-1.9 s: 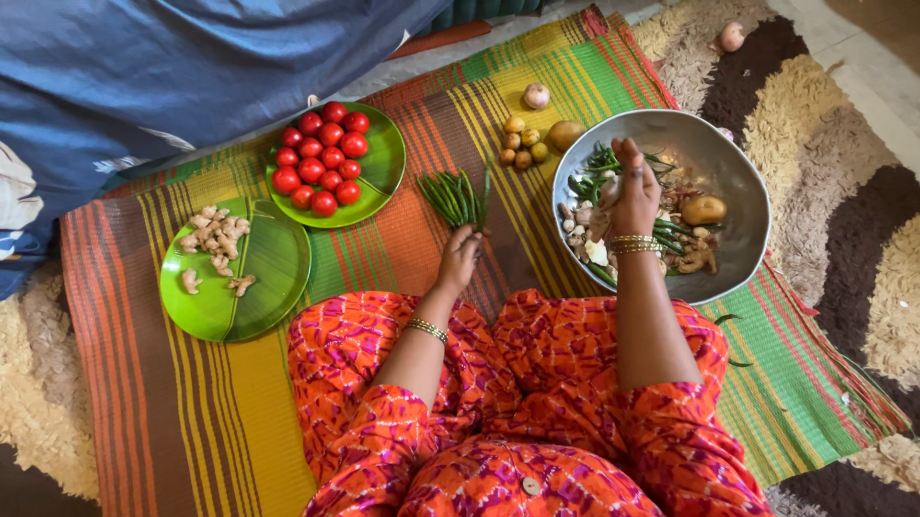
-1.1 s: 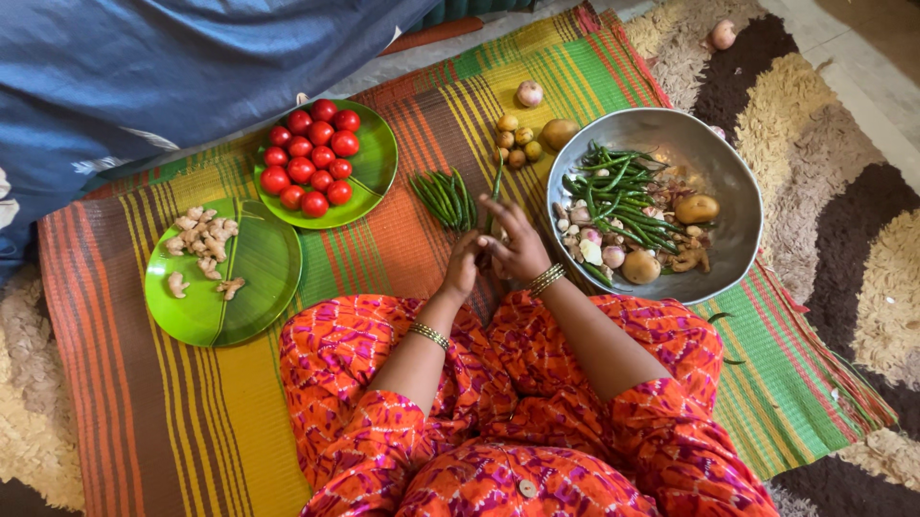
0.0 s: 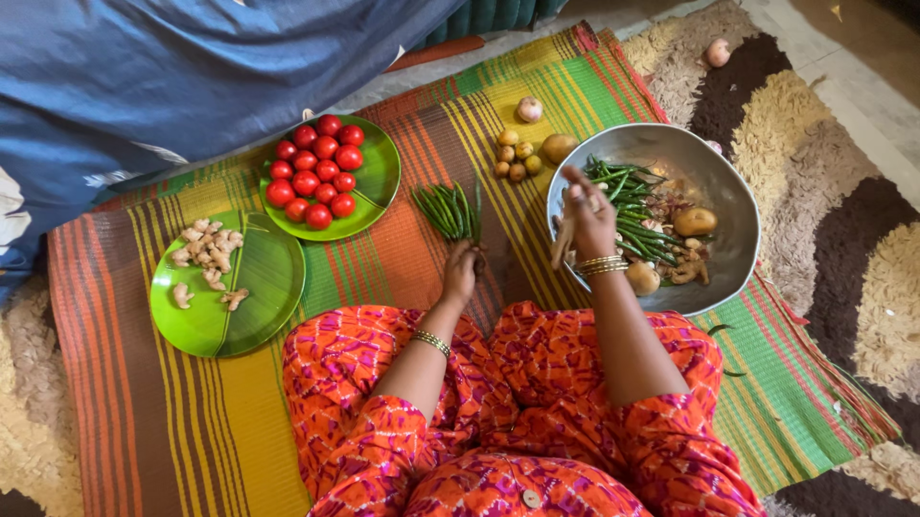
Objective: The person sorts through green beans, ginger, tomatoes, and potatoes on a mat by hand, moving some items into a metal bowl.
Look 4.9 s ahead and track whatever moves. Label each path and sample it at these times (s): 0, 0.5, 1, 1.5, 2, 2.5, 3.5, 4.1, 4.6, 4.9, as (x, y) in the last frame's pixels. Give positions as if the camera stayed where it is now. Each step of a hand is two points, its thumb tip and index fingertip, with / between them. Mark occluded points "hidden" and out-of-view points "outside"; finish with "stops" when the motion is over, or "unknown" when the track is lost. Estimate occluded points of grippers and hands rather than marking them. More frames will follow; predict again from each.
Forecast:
small beige cloth: (563, 234) (514, 278) (627, 214) (624, 219) (644, 219) (586, 236) (588, 230) (504, 260) (514, 241) (589, 206)
green bean: (477, 210) (527, 216) (469, 211) (471, 215) (470, 215) (470, 215) hidden hidden hidden hidden
green bean: hidden hidden hidden hidden hidden hidden (583, 167) (508, 210) (526, 223) (505, 220)
left hand: (474, 249)/(486, 256) (494, 254)/(499, 261) (468, 245)/(481, 242) (450, 238)/(462, 234) (453, 236)/(451, 224) (454, 241)/(446, 232) (477, 240)/(481, 228) (501, 251)/(501, 243) (501, 259)/(502, 262) (497, 254)/(499, 251)
right hand: (579, 181)/(578, 162) (488, 254)/(489, 230) (638, 168)/(637, 168) (639, 171)/(639, 162) (669, 166)/(668, 163) (577, 220)/(583, 237) (605, 182)/(587, 166) (489, 266)/(479, 238) (501, 247)/(504, 197) (584, 188)/(601, 152)

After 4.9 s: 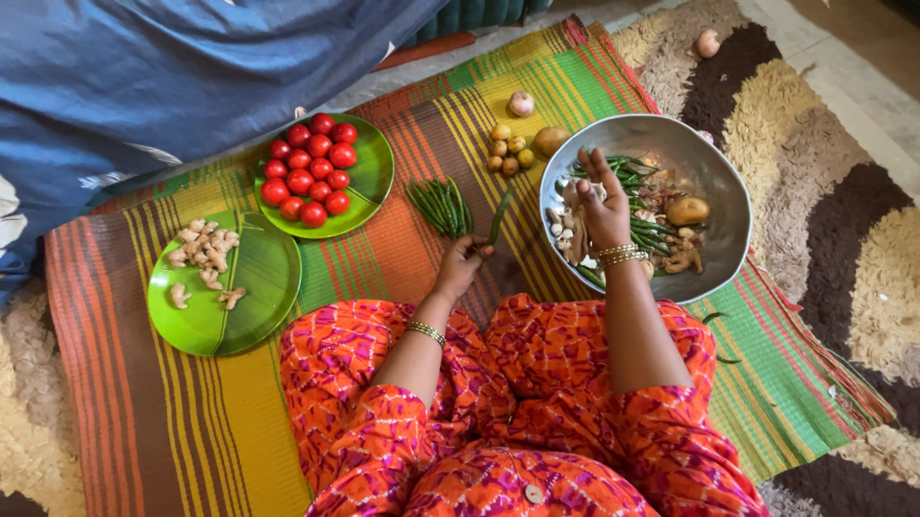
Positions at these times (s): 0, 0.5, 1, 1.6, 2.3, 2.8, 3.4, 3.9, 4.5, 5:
small beige cloth: (582, 201) (489, 257) (540, 229) (485, 259) (577, 216) (648, 198) (624, 221) (593, 221) (524, 255) (496, 269)
green bean: (499, 217) (501, 220) (508, 231) (502, 222) (419, 208) (423, 206) hidden hidden hidden hidden
green bean: hidden hidden hidden hidden hidden hidden hidden hidden (504, 196) (506, 218)
left hand: (492, 251)/(493, 248) (491, 253)/(493, 257) (492, 252)/(496, 248) (476, 234)/(491, 249) (420, 226)/(434, 229) (434, 223)/(429, 228) (449, 226)/(444, 225) (436, 224)/(433, 220) (491, 246)/(502, 249) (494, 259)/(497, 266)
right hand: (577, 183)/(593, 147) (478, 262)/(470, 233) (531, 205)/(543, 174) (473, 268)/(467, 225) (586, 176)/(597, 149) (659, 165)/(664, 147) (618, 196)/(627, 195) (590, 196)/(592, 207) (518, 221)/(499, 213) (478, 273)/(472, 240)

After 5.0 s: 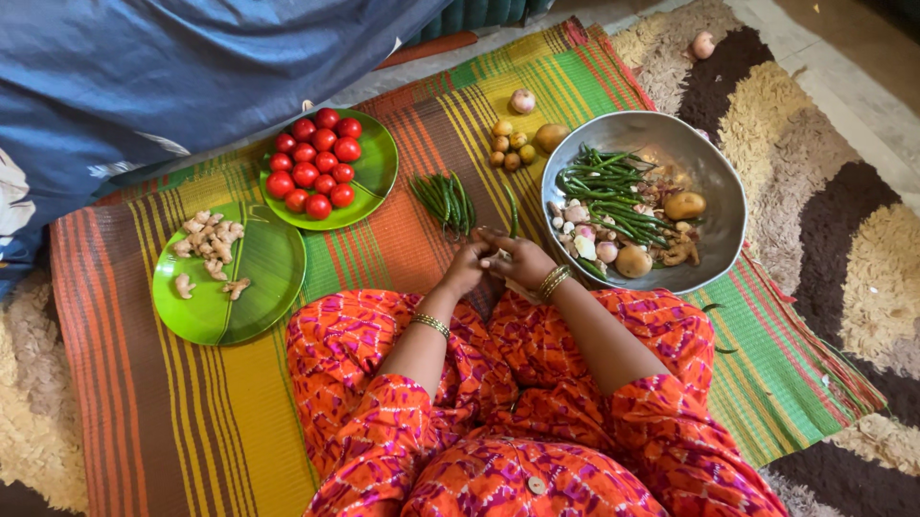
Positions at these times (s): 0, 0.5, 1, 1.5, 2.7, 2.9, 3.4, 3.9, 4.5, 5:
small beige cloth: (502, 261) (575, 208) (493, 253) (515, 257) (504, 258) (527, 257) (537, 231) (562, 240) (543, 224) (509, 243)
green bean: (512, 213) (515, 229) (514, 206) (525, 202) (521, 210) (532, 204) (507, 245) (539, 257) (518, 188) (493, 213)
left hand: (499, 253)/(502, 261) (501, 258)/(503, 263) (499, 250)/(504, 254) (502, 246)/(508, 252) (497, 246)/(508, 252) (499, 249)/(506, 256) (489, 254)/(493, 258) (525, 273)/(519, 275) (533, 218)/(535, 216) (497, 260)/(497, 253)
right hand: (483, 266)/(478, 233) (573, 192)/(580, 159) (485, 254)/(479, 229) (500, 237)/(495, 221) (485, 255)/(481, 237) (504, 232)/(497, 218) (533, 211)/(527, 201) (556, 220)/(549, 213) (557, 194)/(552, 181) (493, 242)/(499, 244)

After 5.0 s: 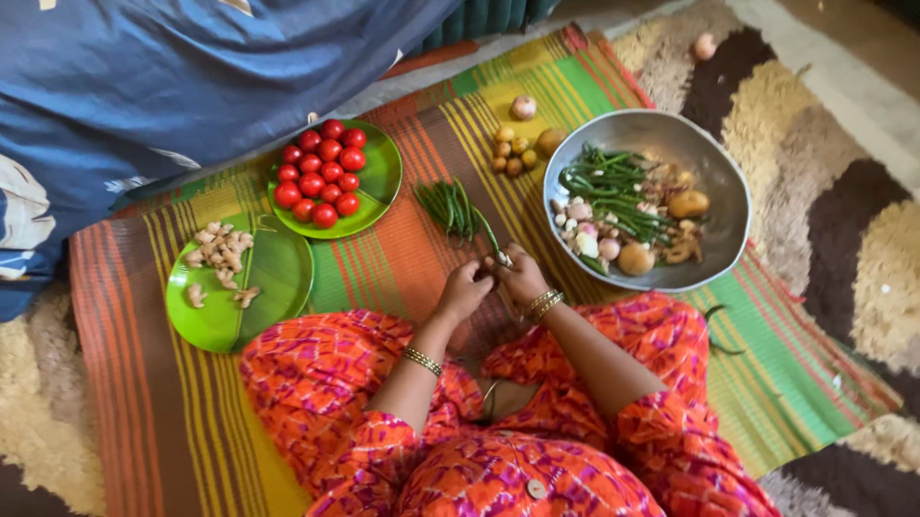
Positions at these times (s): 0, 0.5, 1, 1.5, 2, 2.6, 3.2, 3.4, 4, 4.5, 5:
small beige cloth: (503, 261) (502, 251) (497, 271) (509, 255) (541, 252) (515, 253) (474, 281) (497, 268) (666, 217) (660, 235) (615, 253)
green bean: (487, 233) (484, 253) (483, 238) (511, 238) (468, 234) (497, 269) (487, 243) (509, 242) (419, 226) (434, 219) hidden
left hand: (492, 278)/(491, 272) (473, 284)/(464, 278) (480, 268)/(485, 277) (495, 290)/(497, 294) (472, 269)/(475, 277) (486, 284)/(490, 287) (472, 278)/(480, 277) (485, 286)/(491, 285) (427, 245)/(428, 247) (441, 239)/(435, 234) (447, 241)/(435, 220)
right hand: (488, 261)/(493, 263) (502, 214)/(495, 223) (514, 239)/(507, 243) (509, 244)/(503, 249) (555, 231)/(534, 225) (510, 248)/(504, 242) (469, 281)/(465, 271) (496, 255)/(492, 259) (660, 212)/(693, 187) (659, 227)/(677, 213) (609, 242)/(612, 242)

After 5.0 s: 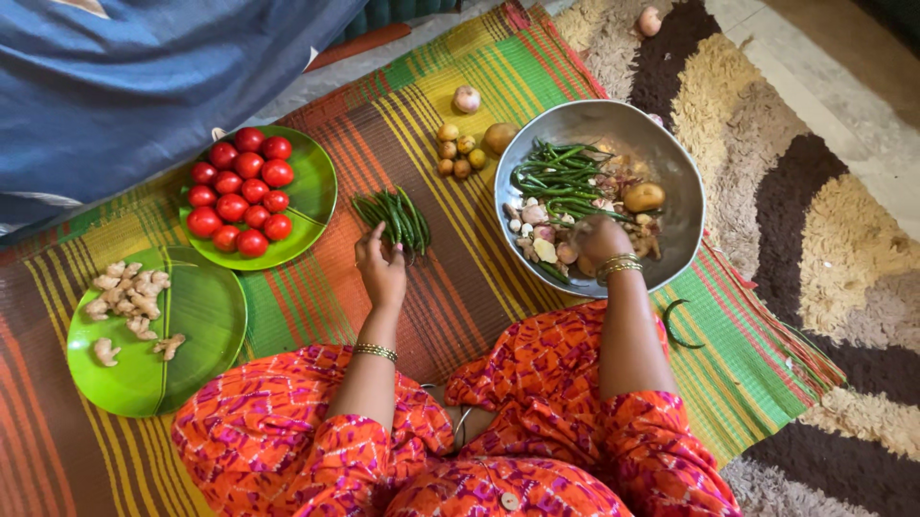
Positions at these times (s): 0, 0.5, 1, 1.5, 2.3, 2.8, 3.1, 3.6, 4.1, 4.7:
small beige cloth: (582, 240) (597, 211) (475, 272) (446, 294) (516, 234) (439, 301) (453, 290) (519, 248) (446, 293) (511, 263)
long green bean: hidden hidden (453, 239) (451, 253) (460, 258) (450, 247) (463, 246) (483, 284) (475, 259) (471, 276)
left hand: (400, 247)/(384, 225) (393, 255)/(381, 233) (426, 277)/(439, 275) (445, 297)/(447, 292) (447, 291)/(447, 294) (440, 288)/(438, 288) (449, 295)/(451, 298) (467, 315)/(464, 316) (439, 288)/(452, 282) (446, 288)/(451, 304)
right hand: (574, 229)/(577, 228) (590, 202)/(598, 191) (487, 231)/(460, 233) (434, 302)/(420, 282) (509, 217)/(505, 202) (427, 307)/(422, 271) (447, 293)/(441, 275) (524, 227)/(525, 216) (434, 300)/(425, 278) (499, 254)/(495, 241)

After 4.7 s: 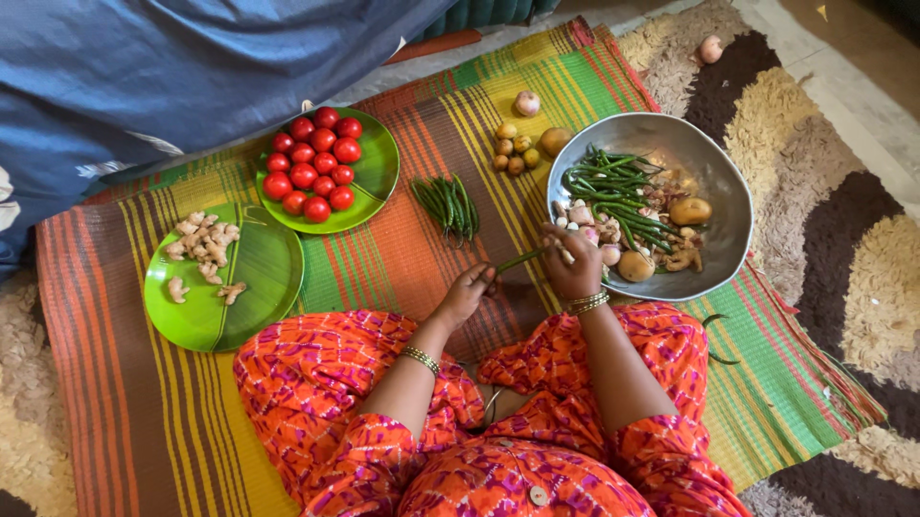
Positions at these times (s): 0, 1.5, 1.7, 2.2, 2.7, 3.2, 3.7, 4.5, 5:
small beige cloth: (561, 250) (536, 256) (558, 241) (500, 275) (515, 271) (525, 272) (516, 293) (527, 283) (518, 283)
long green bean: (519, 260) (507, 280) (511, 285) (506, 237) (490, 274) (478, 248) (507, 243) (497, 281) (467, 221)
left hand: (493, 270)/(495, 287) (494, 307)/(494, 306) (490, 318)/(492, 320) (479, 270)/(486, 280) (481, 275)/(476, 296) (455, 266)/(456, 289) (500, 290)/(502, 295) (473, 301)/(471, 310) (457, 256)/(455, 254)
right hand: (550, 241)/(547, 228) (517, 259)/(513, 254) (540, 244)/(534, 236) (490, 279)/(481, 259) (501, 254)/(497, 251) (522, 242)/(521, 238) (495, 264)/(500, 266) (521, 250)/(524, 259) (521, 246)/(513, 255)

